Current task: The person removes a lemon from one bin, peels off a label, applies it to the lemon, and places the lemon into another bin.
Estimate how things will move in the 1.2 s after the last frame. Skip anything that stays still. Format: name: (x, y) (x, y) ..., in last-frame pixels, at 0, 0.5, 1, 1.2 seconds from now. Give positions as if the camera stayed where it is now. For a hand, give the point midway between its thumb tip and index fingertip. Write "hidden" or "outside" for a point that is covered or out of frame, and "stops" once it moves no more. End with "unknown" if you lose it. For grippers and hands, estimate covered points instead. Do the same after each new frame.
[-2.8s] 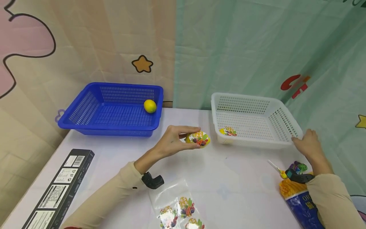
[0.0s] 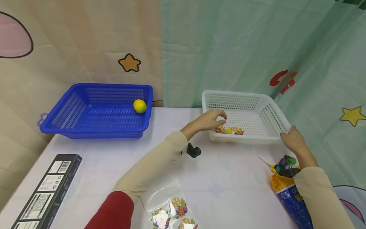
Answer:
left hand: (225, 120) (179, 103) (144, 97) unknown
right hand: (287, 131) (286, 131) (273, 113) unknown

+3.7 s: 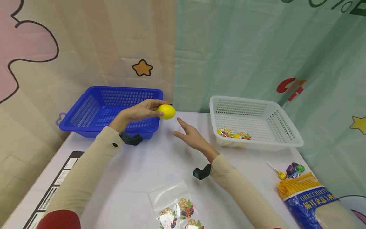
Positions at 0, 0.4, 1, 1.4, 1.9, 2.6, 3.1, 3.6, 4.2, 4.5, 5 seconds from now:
yellow lemon: (166, 111) (185, 127) (187, 140) (186, 142) (187, 145) stops
sheet of fruit labels: (176, 208) (176, 208) (176, 208) (176, 208) (177, 208) (191, 179) (195, 160) (195, 156) (195, 151) (194, 150) (194, 159)
colorful fruit label sticker: (168, 218) (168, 218) (168, 218) (168, 218) (167, 213) (182, 178) (185, 156) (185, 148) (184, 142) stops
left hand: (165, 109) (183, 125) (183, 139) (185, 141) (186, 143) (184, 140) (184, 143) (187, 142) (185, 135) stops
right hand: (174, 124) (187, 127) (189, 141) (187, 147) (178, 187) (190, 156) (202, 141) (204, 133) (195, 142) (195, 142) (194, 153)

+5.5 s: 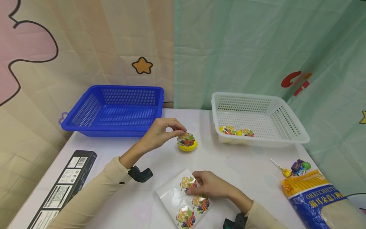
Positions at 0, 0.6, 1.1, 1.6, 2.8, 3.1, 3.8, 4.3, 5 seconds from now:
yellow lemon: (188, 145) (188, 145) (186, 145) (184, 145) (186, 150) (186, 149) (188, 147) (192, 144) (202, 134)
colorful fruit label sticker: (186, 139) (184, 140) (185, 144) (185, 144) (187, 149) (188, 149) (191, 145) (194, 144) (203, 133)
left hand: (184, 133) (181, 134) (183, 137) (184, 137) (185, 143) (186, 146) (189, 146) (193, 145) (203, 133)
right hand: (187, 187) (192, 144) (182, 145) (180, 145) (182, 149) (182, 148) (184, 149) (188, 146) (227, 130)

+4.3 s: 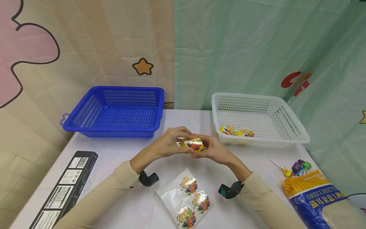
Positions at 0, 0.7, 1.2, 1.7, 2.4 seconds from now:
yellow lemon: (193, 144) (202, 134) (212, 123) (230, 113) (231, 123)
colorful fruit label sticker: (194, 144) (204, 133) (214, 121) (232, 112) (234, 122)
left hand: (193, 146) (203, 134) (214, 122) (233, 113) (232, 123)
right hand: (188, 146) (227, 130) unknown

